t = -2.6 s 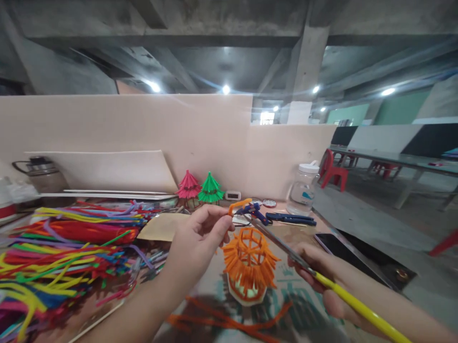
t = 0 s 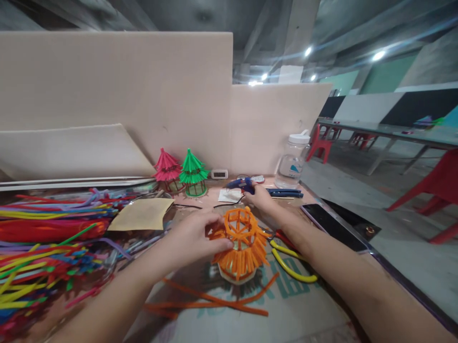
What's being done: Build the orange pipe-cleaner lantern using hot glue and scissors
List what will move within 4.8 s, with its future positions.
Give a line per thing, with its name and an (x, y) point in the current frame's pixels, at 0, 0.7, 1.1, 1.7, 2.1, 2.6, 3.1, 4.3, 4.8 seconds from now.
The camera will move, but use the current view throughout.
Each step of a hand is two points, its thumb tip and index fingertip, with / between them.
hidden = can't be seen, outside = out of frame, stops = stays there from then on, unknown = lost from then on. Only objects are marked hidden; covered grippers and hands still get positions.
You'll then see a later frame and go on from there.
orange pipe-cleaner lantern: (240, 244) (189, 205) (184, 196) (174, 179) (239, 241) (236, 239) (235, 240) (231, 237) (216, 222)
blue hot glue gun: (242, 185) (272, 171) (273, 169) (269, 175) (276, 170) (265, 186) (260, 196) (259, 197) (274, 179)
left hand: (230, 241)/(220, 238) (177, 199)/(170, 196) unknown
right hand: (241, 190)/(243, 186) (259, 179)/(260, 183) (261, 177)/(261, 176) (255, 184)/(255, 183) (261, 180)/(261, 179) (268, 204)/(267, 201) (259, 213)/(251, 197) (259, 220)/(248, 201) (271, 201)/(264, 202)

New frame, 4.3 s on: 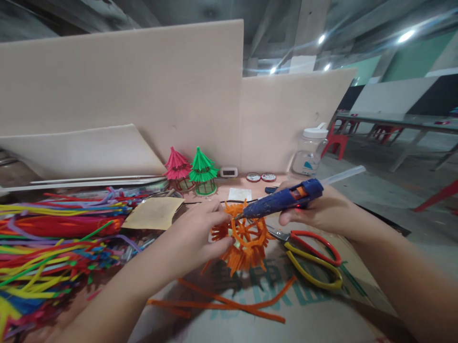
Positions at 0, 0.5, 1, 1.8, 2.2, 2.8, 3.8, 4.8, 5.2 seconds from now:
orange pipe-cleaner lantern: (244, 238) (228, 222) (216, 207) (217, 209) (217, 209) (215, 209) (248, 238) stops
blue hot glue gun: (286, 199) (295, 181) (293, 188) (293, 188) (293, 187) (292, 184) (252, 186) stops
left hand: (232, 236)/(229, 238) (213, 221)/(212, 221) (202, 214)/(203, 208) (201, 214)/(204, 205) (201, 214)/(203, 207) (199, 211)/(200, 208) (210, 205)/(215, 203) (200, 264)/(209, 262) (193, 258)/(205, 242)
right hand: (275, 221)/(262, 201) (288, 200)/(278, 201) (283, 205)/(275, 187) (281, 206)/(278, 185) (281, 203)/(278, 191) (283, 199)/(279, 198) (250, 191)/(251, 186) (284, 187)/(279, 183) (288, 190)/(281, 185)

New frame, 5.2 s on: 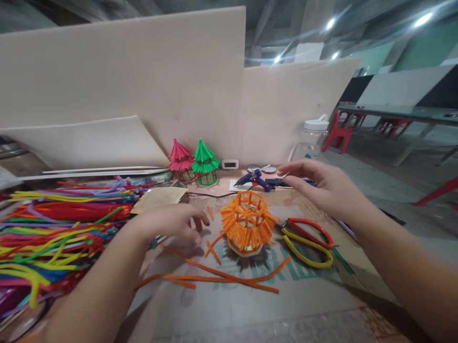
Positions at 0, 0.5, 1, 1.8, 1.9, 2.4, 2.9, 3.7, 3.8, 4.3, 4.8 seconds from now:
short orange pipe-cleaner piece: (213, 252) (207, 241) (254, 185) (249, 196) (249, 197) (249, 199) (249, 200) (249, 202) (249, 202) (254, 202) (253, 203)
left hand: (196, 240)/(207, 227) (192, 230)/(200, 233) (236, 186)/(237, 188) (230, 185)/(230, 192) (232, 188)/(230, 202) (239, 193)/(229, 212) (241, 194)/(231, 212) (206, 165)/(204, 176) (217, 177)/(216, 170) (252, 195)/(256, 196) (254, 198)/(252, 204)
right hand: (284, 177)/(278, 173) (289, 178)/(281, 173) (273, 194)/(268, 194) (273, 197)/(263, 195) (270, 198)/(263, 197) (269, 199)/(263, 202) (270, 201)/(260, 201) (272, 198)/(270, 202) (271, 201)/(265, 202) (260, 211)/(258, 213) (258, 210)/(256, 213)

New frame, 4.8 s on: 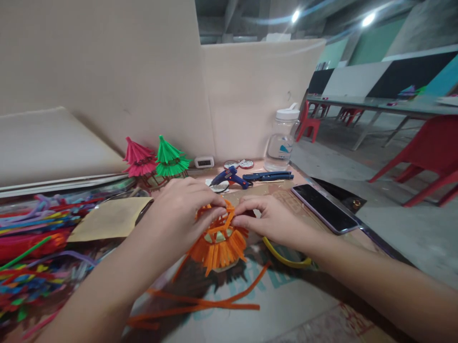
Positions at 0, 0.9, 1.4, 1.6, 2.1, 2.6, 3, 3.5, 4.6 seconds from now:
orange pipe-cleaner lantern: (220, 240) (218, 234) (218, 235) (216, 236) (216, 236) (211, 232) (210, 238) stops
short orange pipe-cleaner piece: (225, 212) (218, 210) (217, 212) (216, 212) (215, 211) (208, 203) (209, 213) stops
left hand: (223, 208)/(222, 214) (222, 232)/(217, 176) (209, 238)/(204, 193) (213, 240)/(213, 204) (215, 242)/(204, 182) (207, 227)/(202, 182) (175, 224)/(183, 215) (188, 219)/(187, 212) (172, 234)/(175, 236)
right hand: (230, 220)/(228, 224) (248, 194)/(243, 195) (253, 208)/(232, 213) (254, 210)/(230, 212) (282, 154)/(287, 166) unknown

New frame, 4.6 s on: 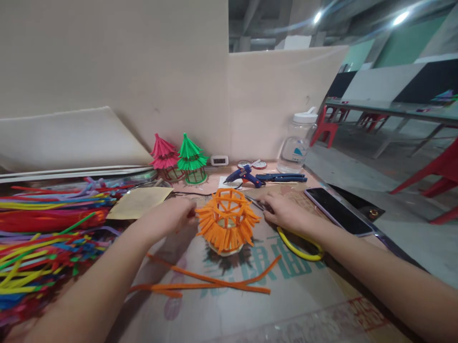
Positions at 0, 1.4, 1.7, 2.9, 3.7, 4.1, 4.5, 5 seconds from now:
orange pipe-cleaner lantern: (228, 221) (228, 221) (223, 225) (238, 230) stops
orange pipe cleaner: hidden (277, 149) (272, 160) (257, 203) (256, 207) stops
left hand: (192, 220)/(193, 222) (202, 201)/(209, 186) (210, 219)/(218, 199) (220, 197)/(222, 201) (224, 202)/(225, 212) (225, 197)/(222, 214) stops
right hand: (265, 212)/(257, 205) (284, 156)/(274, 165) (276, 166)/(268, 168) (270, 205)/(254, 204) (267, 208)/(262, 213) (267, 212)/(263, 215) (270, 212)/(267, 216) (262, 211)/(262, 214)

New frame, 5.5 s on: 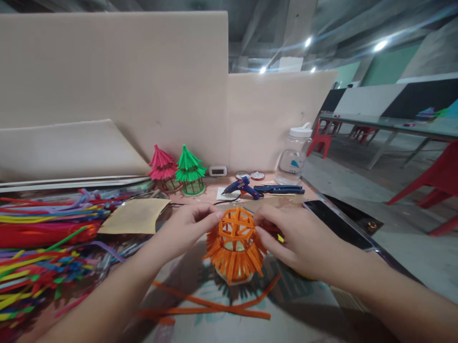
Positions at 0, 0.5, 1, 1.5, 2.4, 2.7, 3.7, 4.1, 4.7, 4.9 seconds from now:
scissors with red and yellow handles: (281, 239) (281, 239) (281, 239) (281, 239) (292, 212) (289, 215) (276, 235) (275, 235) (275, 233) (280, 212)
orange pipe cleaner: (252, 224) (247, 217) (239, 216) (249, 204) (225, 174) (203, 155) (242, 197) (250, 199) (231, 189) (235, 194)
left hand: (227, 214)/(223, 227) (225, 227)/(243, 212) (233, 239)/(255, 230) (221, 221)/(224, 229) (192, 189)/(195, 197) (174, 183)/(179, 191) (211, 214)/(219, 223) (209, 215)/(218, 224) (207, 212)/(213, 220) (203, 198)/(205, 204)
right hand: (260, 228)/(260, 233) (256, 225)/(253, 230) (249, 223)/(245, 231) (266, 208)/(255, 194) (284, 218)/(277, 208) unknown

